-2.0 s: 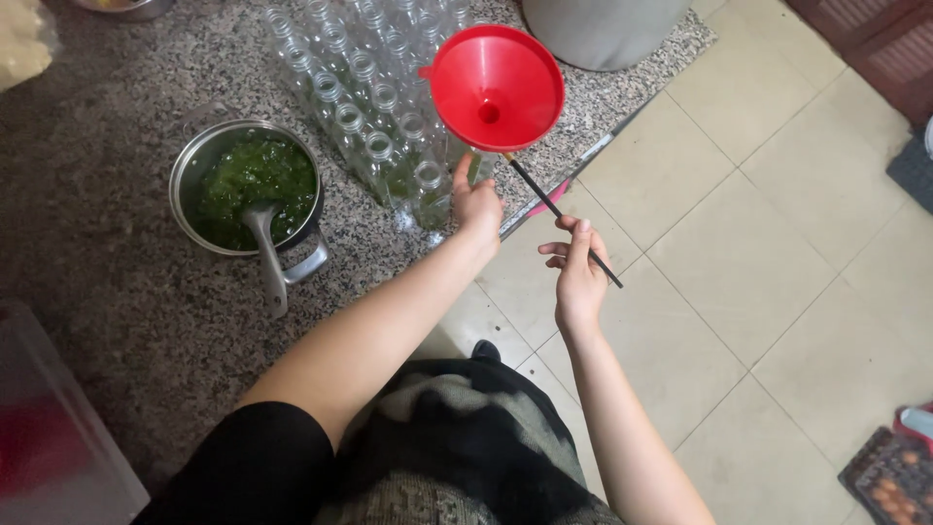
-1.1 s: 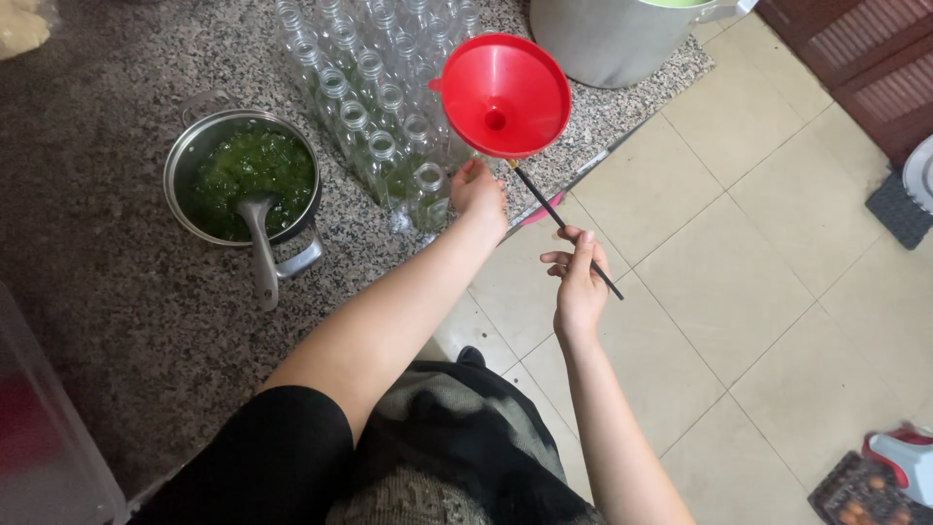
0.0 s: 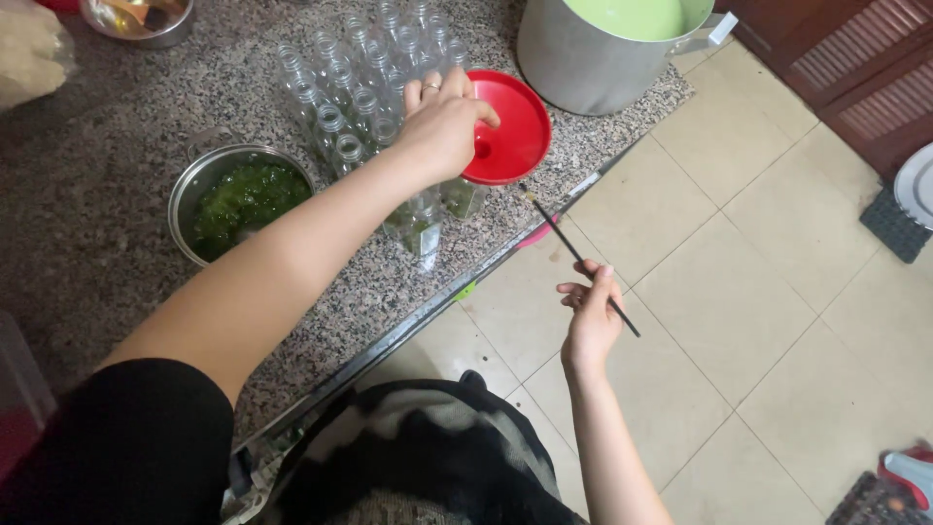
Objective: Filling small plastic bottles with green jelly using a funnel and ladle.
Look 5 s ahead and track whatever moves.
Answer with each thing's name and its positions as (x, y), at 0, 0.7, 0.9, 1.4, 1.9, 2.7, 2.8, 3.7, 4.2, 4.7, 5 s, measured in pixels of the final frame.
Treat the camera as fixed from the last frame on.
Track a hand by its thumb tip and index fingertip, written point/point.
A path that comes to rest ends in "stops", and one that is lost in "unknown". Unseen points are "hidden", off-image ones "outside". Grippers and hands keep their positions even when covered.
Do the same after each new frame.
red plastic funnel: (499, 127) (494, 129) (495, 127) (497, 130) (489, 136) (489, 136) (489, 136) (424, 88) (431, 112) (434, 94) (434, 94)
black chopstick with gold band: (580, 260) (563, 240) (568, 236) (566, 238) (608, 251) (602, 249) (606, 245) (617, 225) (622, 223) (412, 266) (186, 264)
small clear plastic bottle: (423, 226) (423, 226) (423, 226) (423, 226) (424, 221) (431, 214) (418, 206) stops
left hand: (454, 128)/(492, 122) (450, 117)/(485, 111) (444, 128)/(484, 110) (442, 126)/(478, 111) (430, 228)/(425, 184) (425, 200)/(414, 156) (424, 194)/(409, 163) (376, 131)/(340, 102) (389, 136)/(350, 120) (330, 179)/(358, 183) (183, 225)/(201, 218)
right hand: (609, 272)/(585, 265) (579, 261)/(559, 253) (589, 261)/(566, 254) (587, 261)/(565, 253) (637, 261)/(605, 253) (622, 252)/(584, 248) (627, 249)/(588, 245) (644, 233)/(601, 230) (647, 230)/(605, 228) (416, 286)/(391, 275) (277, 300)/(229, 267)

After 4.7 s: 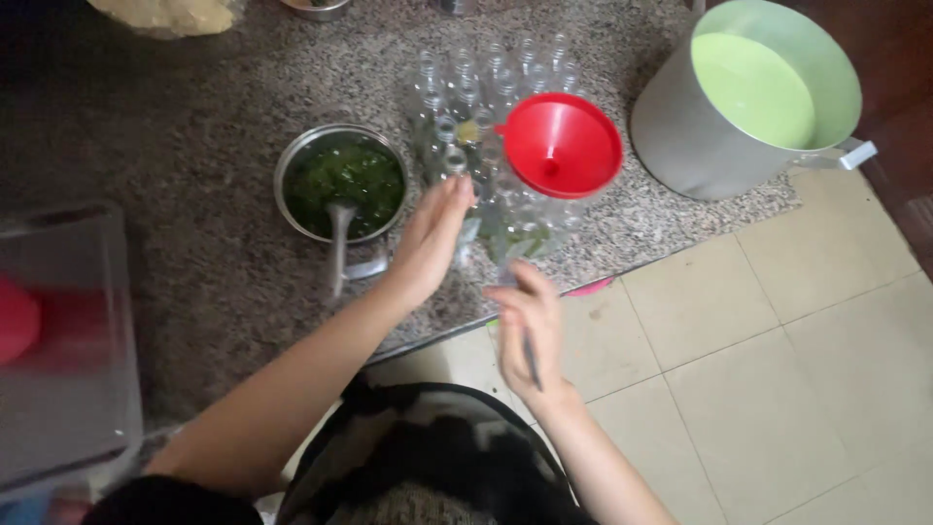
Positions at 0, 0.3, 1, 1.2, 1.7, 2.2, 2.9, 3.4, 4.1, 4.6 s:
black chopstick with gold band: (510, 284) (300, 210) (295, 204) (289, 205) (289, 203) (287, 199) (330, 209) (299, 168) (374, 192) (589, 86)
metal ladle: (340, 244) (340, 244) (357, 189) (366, 195) (367, 186) (364, 176) (519, 95) (396, 113) (306, 193) (306, 193)
left hand: (467, 183)/(481, 192) (310, 176)/(324, 173) (305, 189)/(316, 181) (298, 187)/(308, 177) (299, 183)/(310, 177) (297, 179)/(308, 174) (342, 181)/(351, 174) (308, 142)/(321, 143) (379, 152)/(405, 163) (485, 147)/(509, 131)
right hand: (509, 304)/(487, 286) (368, 269)/(341, 226) (359, 197)/(353, 192) (389, 196)/(374, 189) (404, 197)/(392, 190) (408, 192)/(396, 186) (566, 145)/(571, 125) (441, 197)/(412, 179) (346, 208)/(359, 172) (596, 63)/(590, 73)

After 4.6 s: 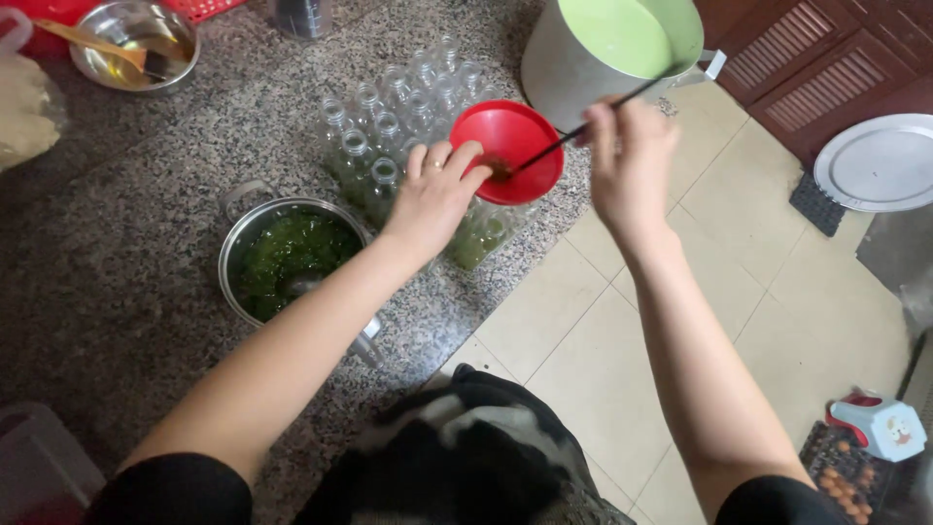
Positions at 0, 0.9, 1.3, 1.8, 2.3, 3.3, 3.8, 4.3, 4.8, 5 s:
red plastic funnel: (507, 152) (512, 153) (510, 151) (508, 152) (513, 152) (476, 125) stops
black chopstick with gold band: (590, 124) (571, 107) (565, 101) (533, 142) (545, 138) (668, 159) (410, 207) (237, 293) stops
metal ladle: (347, 328) (347, 328) (347, 328) (347, 328) (347, 328) (347, 328) (347, 328) (327, 312) (328, 295) (329, 287)
left hand: (465, 191)/(483, 168) (473, 189)/(477, 187) (472, 185)/(476, 182) (473, 184)/(477, 182) (483, 175)/(480, 183) (437, 161)/(447, 152) (379, 168)/(408, 183) (251, 270)/(247, 277) stops
right hand: (593, 103)/(586, 111) (562, 96)/(562, 109) (555, 86)/(555, 96) (522, 146)/(530, 155) (535, 137)/(537, 139) (679, 156)/(668, 148) (432, 245)/(416, 228) (349, 358)/(341, 340) (364, 287)/(348, 282) (379, 277)/(363, 274)

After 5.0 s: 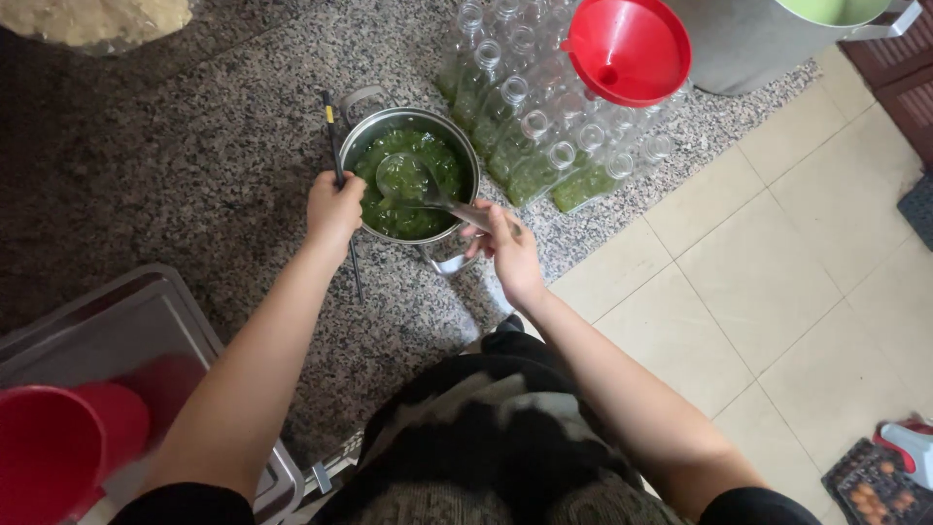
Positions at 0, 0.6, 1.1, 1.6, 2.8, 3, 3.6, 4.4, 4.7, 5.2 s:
black chopstick with gold band: (343, 197) (345, 195) (345, 196) (345, 198) (415, 201) (454, 203) (740, 14) (707, 13) (724, 6) (858, 6)
metal ladle: (449, 204) (459, 209) (473, 192) (709, 76) (453, 240) stops
left hand: (359, 183)/(355, 181) (362, 182)/(357, 182) (360, 183)/(356, 182) (357, 187)/(357, 190) (395, 164)/(395, 174) (436, 161)/(437, 175) (482, 185)/(485, 176) (470, 196)/(475, 185) (498, 180)/(494, 162) (591, 105)/(614, 78)
right hand: (494, 205)/(475, 200) (492, 210)/(472, 203) (531, 200)/(507, 191) (784, 104)/(759, 83) (476, 265)/(451, 236) (474, 257)/(480, 193) outside/(735, 3) outside/(697, 7) outside outside

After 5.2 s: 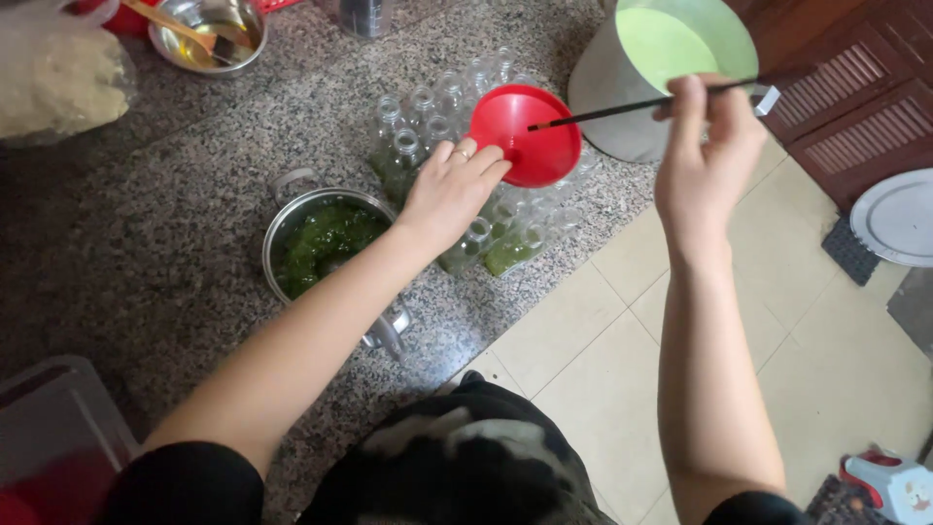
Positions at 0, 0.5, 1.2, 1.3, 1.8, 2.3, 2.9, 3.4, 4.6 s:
red plastic funnel: (525, 136) (502, 64) (506, 110) stops
black chopstick with gold band: (663, 101) (808, 190) (779, 211) (736, 200) (339, 236) (295, 295) (285, 299) stops
metal ladle: (375, 319) (375, 319) (375, 319) (375, 319) (375, 319) (369, 273) (374, 284) (394, 256) (406, 231)
left hand: (486, 180)/(503, 156) (483, 116)/(483, 106) (475, 150)/(481, 135) (458, 151)/(484, 119) (345, 212)/(359, 224) (293, 260)/(308, 270) (289, 265)/(306, 271) stops
right hand: (684, 83)/(672, 82) (885, 205)/(849, 195) (837, 219)/(806, 210) (789, 210)/(765, 201) (411, 295)/(389, 266) (379, 312)/(374, 288) (414, 277)/(395, 274) (452, 253)/(432, 246) (445, 281)/(420, 283)

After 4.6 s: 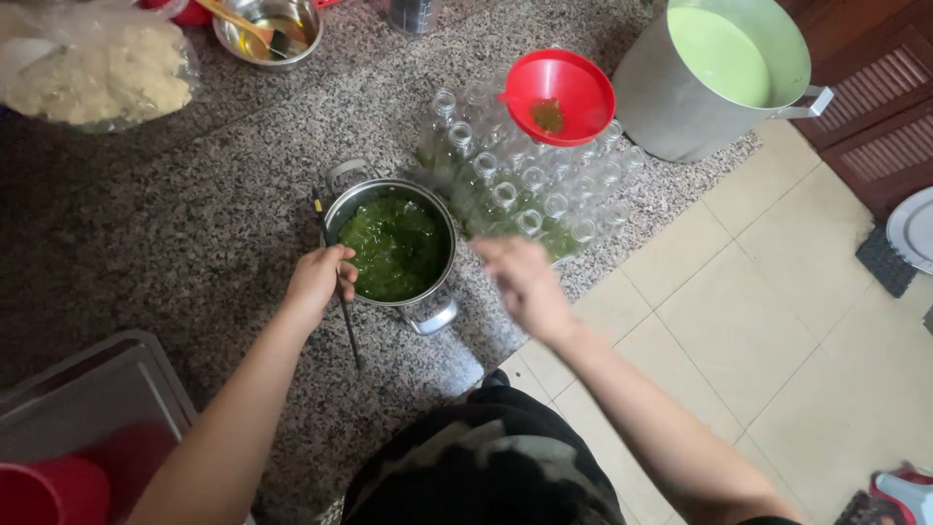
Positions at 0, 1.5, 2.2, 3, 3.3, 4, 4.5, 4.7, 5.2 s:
red plastic funnel: (558, 98) (562, 113) (561, 109) (570, 108) (572, 88) (550, 77) stops
black chopstick with gold band: (337, 277) (639, 64) (631, 52) (627, 67) (706, 44) (857, 151) (513, 203) (385, 224) (332, 272)
metal ladle: (469, 216) (432, 293) (432, 293) (432, 293) (432, 293) (432, 293) (432, 293) (432, 293) (430, 250)
left hand: (341, 246)/(354, 253) (533, 151)/(538, 143) (531, 153)/(542, 143) (536, 154)/(549, 141) (540, 133)/(550, 121) (525, 108)/(529, 110) (494, 164)/(524, 180) (386, 197)/(395, 210) (354, 243)/(344, 242)
right hand: (503, 266)/(480, 267) (634, 63)/(634, 76) (620, 48)/(623, 67) (617, 71)/(619, 87) (712, 32)/(694, 37) (867, 141)/(839, 133) (539, 248)/(520, 233) (471, 289)/(449, 261) (436, 289)/(427, 264)

